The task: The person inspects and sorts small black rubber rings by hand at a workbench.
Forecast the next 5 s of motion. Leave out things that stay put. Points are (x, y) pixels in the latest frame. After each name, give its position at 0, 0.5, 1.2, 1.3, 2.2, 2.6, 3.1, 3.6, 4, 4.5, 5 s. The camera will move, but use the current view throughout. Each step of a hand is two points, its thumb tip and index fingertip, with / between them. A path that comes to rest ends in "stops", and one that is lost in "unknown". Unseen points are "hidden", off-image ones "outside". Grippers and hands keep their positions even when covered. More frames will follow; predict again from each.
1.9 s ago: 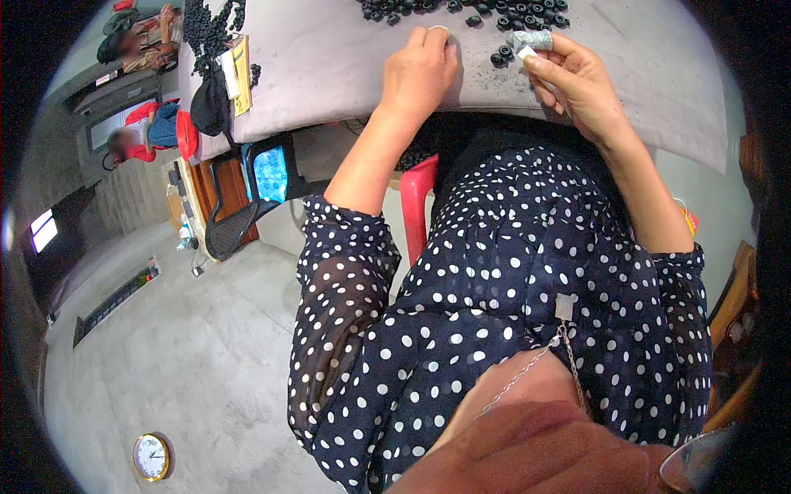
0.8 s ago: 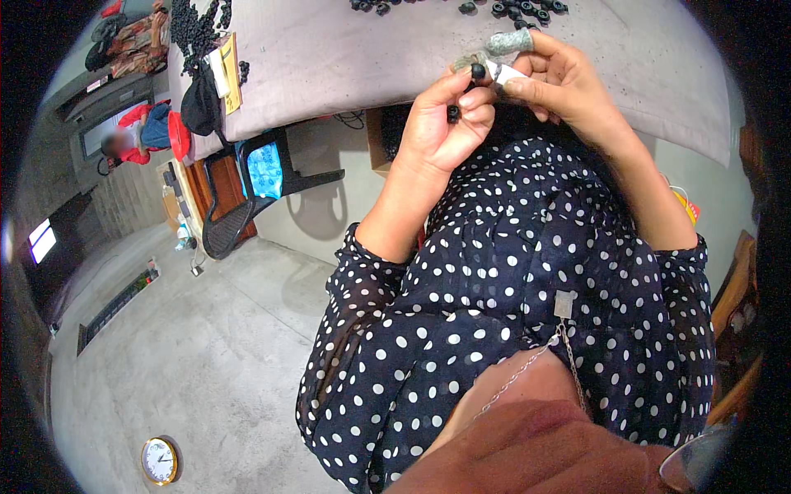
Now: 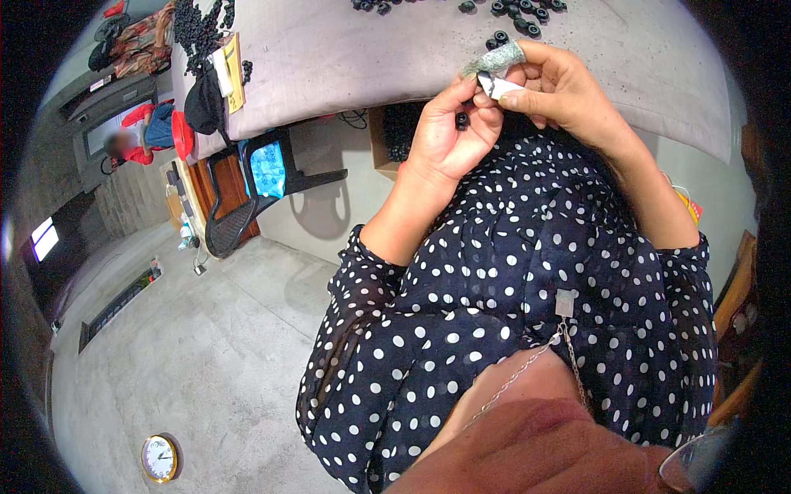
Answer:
small blade with white handle: (498, 88) (500, 93) (506, 80) (515, 62) (529, 38) (537, 37) (530, 38) (528, 44) (513, 77) (512, 98) (511, 100)
small black rubber ring: hidden hidden hidden hidden hidden hidden (498, 45) (471, 43) (489, 62) (500, 81) (497, 85)
left hand: (468, 80)/(471, 73) (468, 82)/(469, 77) (464, 77)/(477, 72) (457, 70)/(477, 69) (386, 118)/(388, 118) (429, 135)/(418, 128) (500, 60)/(479, 51) (469, 46)/(478, 33) (471, 64)/(482, 54) (485, 80)/(496, 65) (481, 84)/(488, 68)
right hand: (503, 91)/(489, 78) (503, 101)/(491, 83) (506, 84)/(496, 79) (514, 71)/(506, 65) (532, 42)/(520, 34) (541, 40)/(528, 32) (529, 42)/(520, 34) (527, 50)/(518, 41) (514, 79)/(500, 56) (516, 104)/(499, 80) (516, 108)/(496, 87)

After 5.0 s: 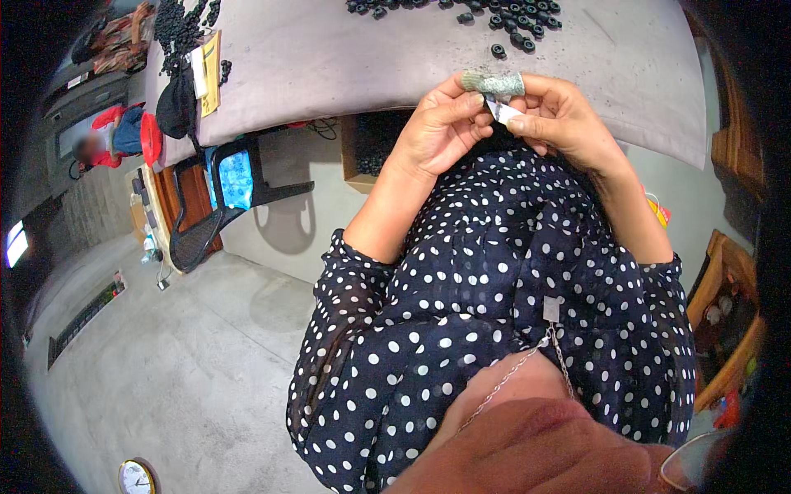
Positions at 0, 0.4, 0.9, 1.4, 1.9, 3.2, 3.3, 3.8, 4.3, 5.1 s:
small blade with white handle: (504, 112) (502, 115) (503, 117) (504, 113) (529, 72) (501, 103) (501, 101) (503, 105) stops
small black rubber ring: (489, 98) (486, 100) (486, 106) (487, 109) (458, 90) (470, 100) hidden hidden hidden hidden
small black rubber ring: (498, 51) (498, 51) (498, 51) (498, 51) (498, 51) (486, 80) (489, 82) (491, 89) (494, 95) (494, 96)
left hand: (474, 96)/(482, 80) (472, 97)/(482, 84) (473, 101)/(485, 87) (475, 104)/(487, 88) (446, 59)/(475, 60) (476, 73)/(483, 67) (478, 75)/(487, 67) (477, 81)/(489, 74) (482, 90)/(497, 77) unknown
right hand: (510, 121)/(489, 100) (508, 122)/(487, 104) (510, 123)/(490, 106) (509, 124)/(492, 108) (527, 81)/(515, 72) (505, 108)/(493, 84) (506, 108)/(494, 85) (508, 110)/(492, 95) (512, 116)/(492, 99) (510, 116)/(491, 104)

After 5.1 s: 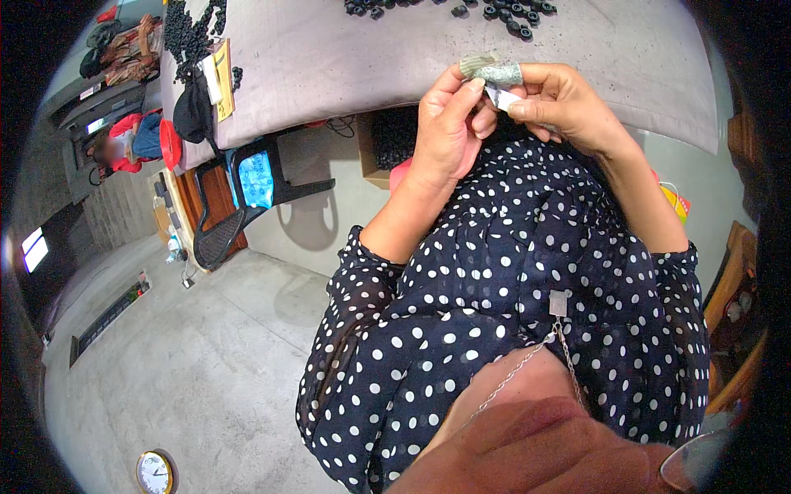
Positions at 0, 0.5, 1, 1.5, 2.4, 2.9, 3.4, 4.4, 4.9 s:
small blade with white handle: (504, 99) (505, 100) (504, 104) (503, 94) (505, 99) (506, 103) (505, 108) (510, 98) (510, 80)
right hand: (509, 105)/(492, 95) (509, 107)/(491, 97) (507, 109)/(494, 100) (507, 103)/(496, 95) (510, 106)/(495, 96) (511, 108)/(497, 101) (512, 117)/(492, 96) (512, 105)/(496, 96) (512, 87)/(503, 82)

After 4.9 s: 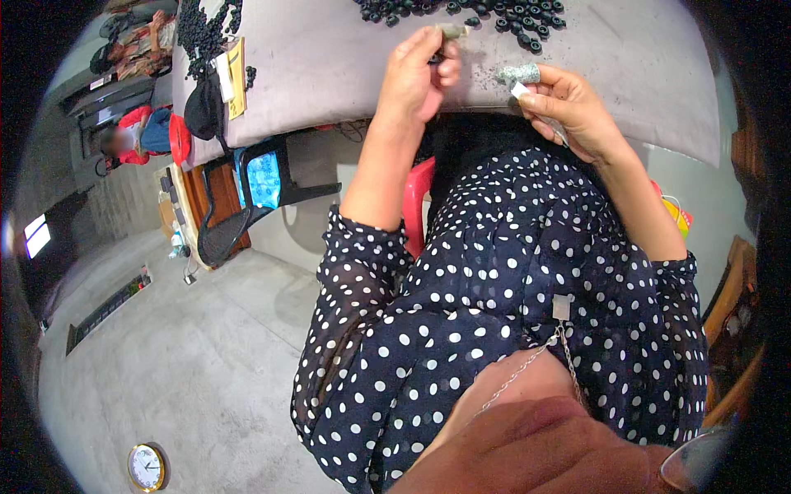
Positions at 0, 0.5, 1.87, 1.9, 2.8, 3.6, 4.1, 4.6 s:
small blade with white handle: (519, 90) (519, 87) (511, 107) (512, 107) (512, 106) (511, 107) (510, 114) (511, 118)
small black rubber ring: (473, 22) (471, 20) (488, 89) (489, 89) (493, 98) (491, 98) (492, 97) (489, 116)
left hand: (429, 33)/(450, 37) (477, 31)/(462, 20) (472, 75)/(479, 74) (474, 76)/(480, 73) (483, 87)/(487, 78) (476, 86)/(489, 79) (479, 87)/(488, 78) (476, 106)/(482, 94)
right hand: (520, 96)/(511, 92) (521, 93)/(510, 89) (515, 112)/(501, 95) (515, 112)/(500, 96) (516, 113)/(501, 100) (511, 113)/(499, 99) (514, 118)/(500, 101) (512, 126)/(500, 111)

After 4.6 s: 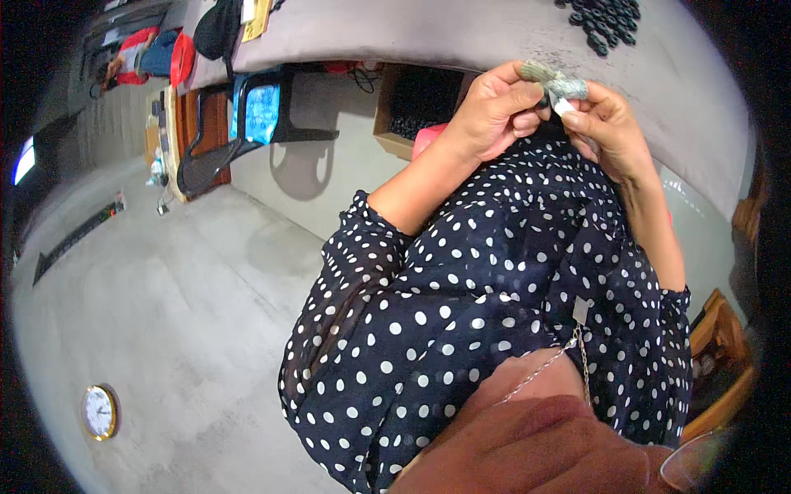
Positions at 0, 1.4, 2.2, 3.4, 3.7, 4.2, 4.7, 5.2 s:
small blade with white handle: (564, 107) (632, 66) (573, 89) (572, 95) (570, 93) (570, 96) (569, 97) (622, 63)
small black rubber ring: hidden (600, 51) (550, 64) (553, 79) (553, 82) (551, 81) (551, 83) (544, 62)
left hand: (533, 84)/(541, 75) (586, 45)/(594, 38) (539, 53)/(543, 51) (538, 63)/(543, 67) (539, 68)/(541, 68) (538, 64)/(543, 66) (539, 67)/(541, 68) (532, 49)/(547, 55)
right hand: (563, 115)/(553, 97) (634, 71)/(626, 56) (577, 97)/(568, 72) (577, 103)/(564, 81) (573, 102)/(562, 87) (576, 105)/(563, 83) (575, 106)/(562, 87) (620, 73)/(610, 59)

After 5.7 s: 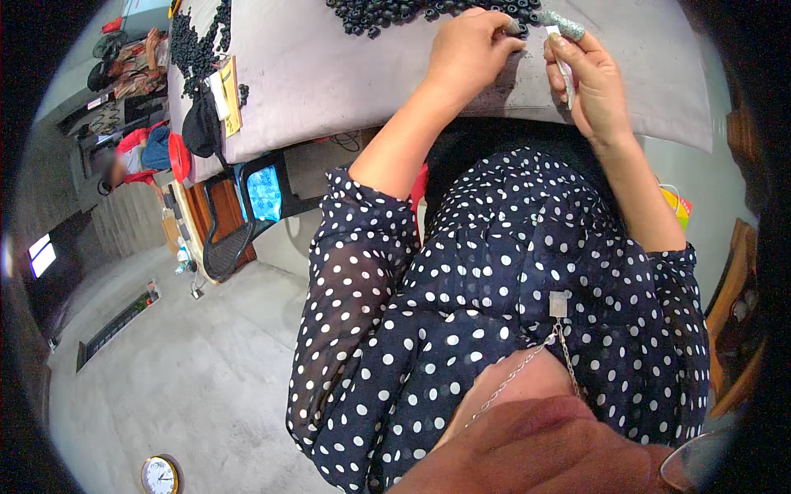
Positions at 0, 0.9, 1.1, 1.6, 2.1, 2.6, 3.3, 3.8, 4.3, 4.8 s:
small blade with white handle: (554, 35) (497, 93) (494, 99) (494, 102) (493, 104) (494, 104) (498, 112) (498, 119) stops
small black rubber ring: (522, 33) (475, 72) (474, 80) (475, 87) (476, 87) (473, 96) (477, 104) (477, 111) stops
left hand: (523, 42)/(510, 29) (465, 74)/(464, 68) (463, 78)/(466, 70) (461, 88)/(462, 82) (458, 84)/(464, 83) (457, 87)/(471, 91) (464, 97)/(468, 87) (464, 103)/(468, 86) stops
right hand: (558, 38)/(551, 37) (500, 103)/(489, 75) (498, 108)/(485, 84) (499, 109)/(486, 92) (497, 112)/(487, 98) (499, 109)/(485, 98) (504, 118)/(487, 104) (503, 127)/(487, 110) stops

